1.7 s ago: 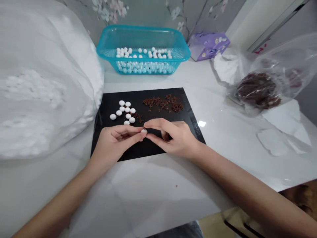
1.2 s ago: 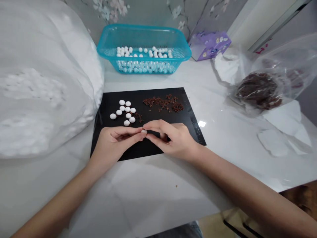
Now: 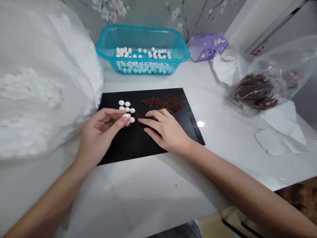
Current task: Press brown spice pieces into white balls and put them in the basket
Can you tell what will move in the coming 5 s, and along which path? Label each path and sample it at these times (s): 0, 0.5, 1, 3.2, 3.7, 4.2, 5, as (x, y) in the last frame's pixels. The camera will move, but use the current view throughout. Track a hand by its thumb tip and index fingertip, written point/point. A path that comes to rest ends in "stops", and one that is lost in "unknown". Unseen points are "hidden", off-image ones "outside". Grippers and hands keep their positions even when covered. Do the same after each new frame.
white ball: (127, 117) (120, 118) (120, 115) stops
white ball: hidden hidden hidden hidden hidden (117, 115) (141, 127)
left hand: (127, 119)/(126, 114) (118, 120)/(121, 109) (139, 136)/(144, 126) unknown
right hand: (147, 128)/(139, 121) (150, 126)/(145, 124) (152, 126)/(150, 131) (141, 136)/(136, 132) (144, 135)/(141, 137) (150, 128)/(151, 131) (147, 125)/(151, 129)

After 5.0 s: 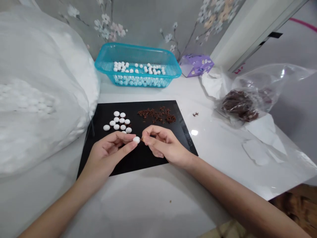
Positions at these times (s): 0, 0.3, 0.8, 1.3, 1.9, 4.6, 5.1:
white ball: (137, 139) (137, 142) (137, 143) (137, 145) (136, 145) (111, 137) (111, 137)
white ball: hidden hidden hidden hidden hidden (92, 118) (130, 138)
left hand: (136, 144)/(134, 139) (136, 146)/(133, 141) (136, 147)/(133, 142) (136, 150)/(134, 145) (134, 148)/(136, 139) (99, 127)/(95, 120) (130, 137)/(129, 137)
right hand: (143, 138)/(147, 142) (142, 141)/(147, 143) (140, 147)/(148, 144) (141, 147)/(150, 145) (142, 145)/(152, 144) (157, 132)/(155, 134) (157, 132)/(153, 129)

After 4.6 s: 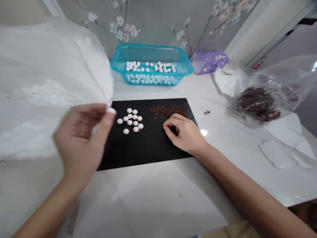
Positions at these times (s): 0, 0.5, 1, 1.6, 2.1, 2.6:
white ball: (111, 112) (143, 132) (147, 132) (149, 136) (151, 140) (148, 138)
brown spice piece: hidden hidden (154, 132) (153, 135) (154, 139) (151, 139)
left hand: (117, 119)/(113, 114) (143, 131)/(142, 131) (147, 135)/(146, 130) (149, 139)/(147, 133) (149, 143)/(149, 138) (147, 138)/(148, 127)
right hand: (168, 127)/(165, 130) (167, 128)/(163, 125) (156, 132)/(156, 135) (154, 136)/(157, 138) (155, 142)/(160, 140) (155, 139)/(168, 137)

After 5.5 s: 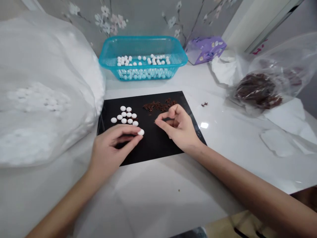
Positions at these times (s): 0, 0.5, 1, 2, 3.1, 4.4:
white ball: (141, 132) (144, 135) stops
left hand: (141, 136)/(140, 132) (143, 136)/(141, 131) (144, 138)/(142, 135) (145, 135)/(144, 135) stops
right hand: (157, 120)/(173, 117) (156, 134)/(166, 136) (155, 137)/(169, 147) (156, 139)/(166, 155) (159, 139)/(167, 152) (156, 139)/(153, 134)

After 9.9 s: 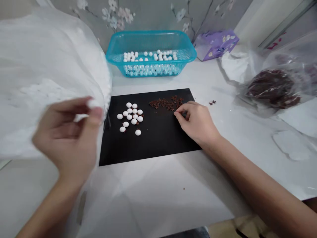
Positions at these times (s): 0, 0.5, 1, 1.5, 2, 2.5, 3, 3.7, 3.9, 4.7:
white ball: hidden (157, 139) (153, 134) (154, 135) (154, 136) (151, 134) (151, 135) (151, 134) (150, 134) (152, 124)
right hand: (177, 113)/(177, 117) (157, 122)/(160, 125) (158, 129)/(158, 133) (157, 133)/(156, 136) (162, 132)/(156, 137) (156, 140)/(153, 134) (155, 139)/(153, 137) (155, 139)/(153, 131) (157, 137)/(153, 137) (167, 120)/(166, 113)

